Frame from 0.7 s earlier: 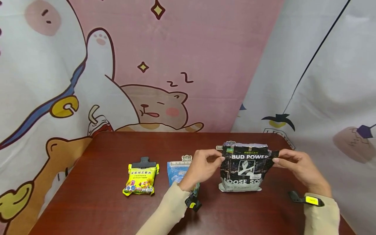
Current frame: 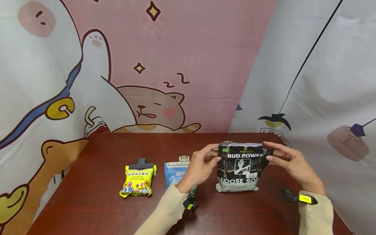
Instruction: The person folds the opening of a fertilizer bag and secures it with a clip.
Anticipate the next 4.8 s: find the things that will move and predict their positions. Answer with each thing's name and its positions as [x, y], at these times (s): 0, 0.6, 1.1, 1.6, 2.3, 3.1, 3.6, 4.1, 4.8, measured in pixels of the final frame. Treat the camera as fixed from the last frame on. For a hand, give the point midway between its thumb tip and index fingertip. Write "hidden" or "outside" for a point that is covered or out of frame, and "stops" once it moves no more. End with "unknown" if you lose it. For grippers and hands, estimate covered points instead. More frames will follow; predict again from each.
black and white fertilizer bag: [241, 167] [240, 167] [240, 169] [240, 172] [240, 173] stops
left hand: [226, 152] [228, 155] [228, 157] [227, 157] [226, 160] [242, 158] [248, 159] [248, 160] [244, 162]
right hand: [271, 151] [268, 154] [265, 154] [266, 156] [267, 159] [258, 158] [252, 160] [252, 161] [257, 162]

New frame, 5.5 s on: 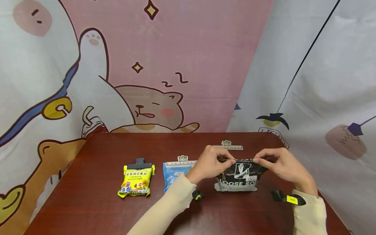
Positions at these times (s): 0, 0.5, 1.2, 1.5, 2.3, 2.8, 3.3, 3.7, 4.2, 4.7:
left hand: [240, 162] [236, 162] [235, 161] [232, 161] [228, 159] [227, 159] [226, 159] [226, 154] [233, 147] [234, 144]
right hand: [258, 162] [261, 162] [262, 161] [264, 161] [269, 160] [270, 160] [271, 160] stops

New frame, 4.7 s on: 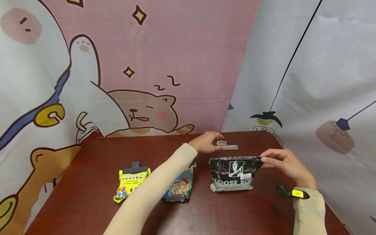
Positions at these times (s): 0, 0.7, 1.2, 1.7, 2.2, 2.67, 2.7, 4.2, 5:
white piano-key clip: [223, 146] [223, 146] [223, 146] [224, 146] [224, 146] [223, 144] [223, 144] [219, 137] [228, 144]
left hand: [228, 144] [228, 144] [229, 146] [229, 144] [230, 144] [229, 143] [229, 143] [226, 134] [233, 139]

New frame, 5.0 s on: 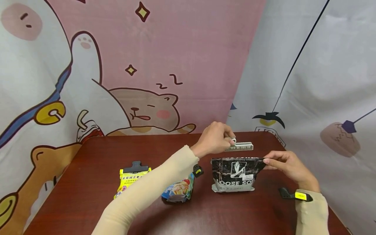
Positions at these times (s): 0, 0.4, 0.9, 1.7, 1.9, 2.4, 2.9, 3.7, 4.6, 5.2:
white piano-key clip: [234, 146] [237, 149] [242, 154] [244, 157] [244, 157] [243, 155] [240, 155] [240, 155] [235, 149] [230, 148]
left hand: [236, 140] [239, 144] [247, 150] [252, 155] [252, 155] [253, 155] [234, 158] [226, 159] [221, 152] [217, 151]
right hand: [268, 162] [268, 162] [268, 161] [269, 163] [269, 161] [267, 159] [264, 160] [262, 159] [257, 152] [252, 152]

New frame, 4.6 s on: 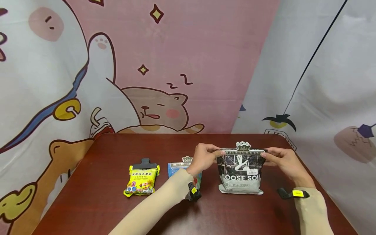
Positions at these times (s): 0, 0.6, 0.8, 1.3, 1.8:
black and white fertilizer bag: [241, 172] [239, 173] [239, 175] [238, 178] [237, 179]
white piano-key clip: [243, 150] [238, 149] [237, 151] [233, 155] [232, 157]
left hand: [229, 152] [225, 151] [225, 153] [221, 158] [219, 159]
right hand: [267, 154] [260, 154] [259, 156] [254, 160] [251, 163]

